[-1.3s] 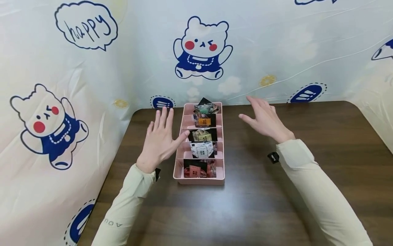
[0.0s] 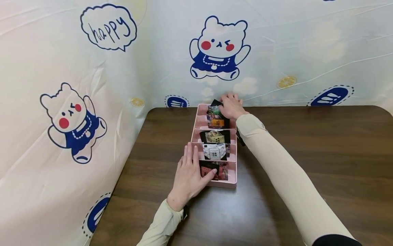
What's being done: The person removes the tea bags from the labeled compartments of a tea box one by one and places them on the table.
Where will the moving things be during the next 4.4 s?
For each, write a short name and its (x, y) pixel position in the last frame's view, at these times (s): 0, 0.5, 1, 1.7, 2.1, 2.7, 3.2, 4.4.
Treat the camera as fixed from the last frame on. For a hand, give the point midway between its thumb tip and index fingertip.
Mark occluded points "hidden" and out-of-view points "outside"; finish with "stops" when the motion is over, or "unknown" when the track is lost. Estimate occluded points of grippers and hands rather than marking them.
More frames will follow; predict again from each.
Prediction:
green-label tea bag: (215, 108) (213, 110) (213, 110) (212, 109) (210, 109) (221, 101) (251, 106) (254, 125)
right hand: (214, 104) (214, 107) (217, 110) (217, 110) (213, 111) (225, 98) (254, 100) (256, 118)

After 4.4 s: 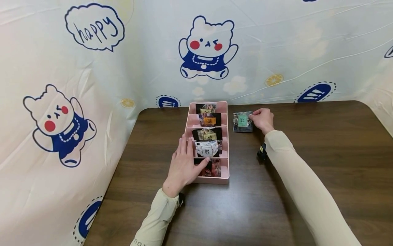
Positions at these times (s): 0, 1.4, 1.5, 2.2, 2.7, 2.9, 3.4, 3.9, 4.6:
pale yellow-label tea bag: (206, 109) (205, 109) (205, 109) (204, 111) (203, 111) (204, 111) (209, 110) (215, 104) (232, 93)
right hand: (246, 115) (210, 106) (209, 106) (204, 106) (209, 110) (209, 111) (213, 109) (221, 104) (240, 97)

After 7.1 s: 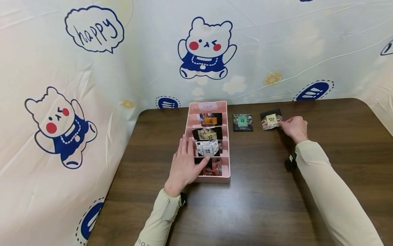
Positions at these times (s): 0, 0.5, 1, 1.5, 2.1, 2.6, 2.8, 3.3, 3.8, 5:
right hand: (276, 125) (277, 126) (266, 118) (233, 113) (214, 113) (214, 114) (214, 114) (208, 116) (205, 119) (208, 118)

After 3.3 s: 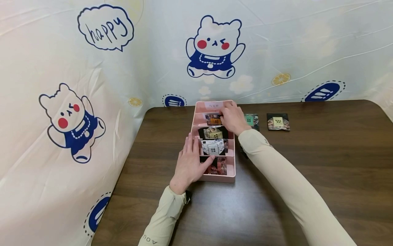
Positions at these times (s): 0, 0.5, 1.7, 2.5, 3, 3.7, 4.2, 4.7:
orange-label tea bag: (214, 120) (212, 119) (215, 119) (217, 115) (222, 112) (238, 106) (258, 105) (280, 107)
right hand: (215, 116) (211, 118) (215, 118) (219, 114) (225, 111) (241, 107) (262, 106) (285, 108)

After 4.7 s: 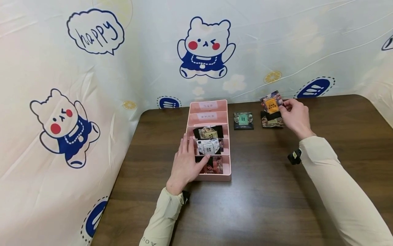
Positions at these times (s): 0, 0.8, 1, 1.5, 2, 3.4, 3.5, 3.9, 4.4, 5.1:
orange-label tea bag: (272, 105) (297, 110) (301, 112) (302, 115) (303, 117) (303, 118) (303, 118) (302, 121) stops
right hand: (276, 105) (302, 109) (306, 111) (307, 115) (308, 116) (310, 117) (309, 118) (309, 119) (302, 118) (258, 115)

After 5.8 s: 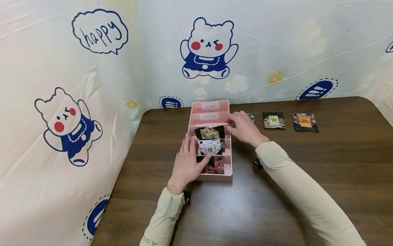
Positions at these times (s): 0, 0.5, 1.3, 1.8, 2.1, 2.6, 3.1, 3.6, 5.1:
yellow-label black tea bag: (210, 133) (209, 133) (209, 133) (209, 132) (210, 131) (211, 132) (212, 132) (212, 131) (223, 118)
right hand: (221, 125) (210, 126) (209, 126) (210, 125) (211, 125) (212, 128) (216, 129) (216, 131) (227, 116)

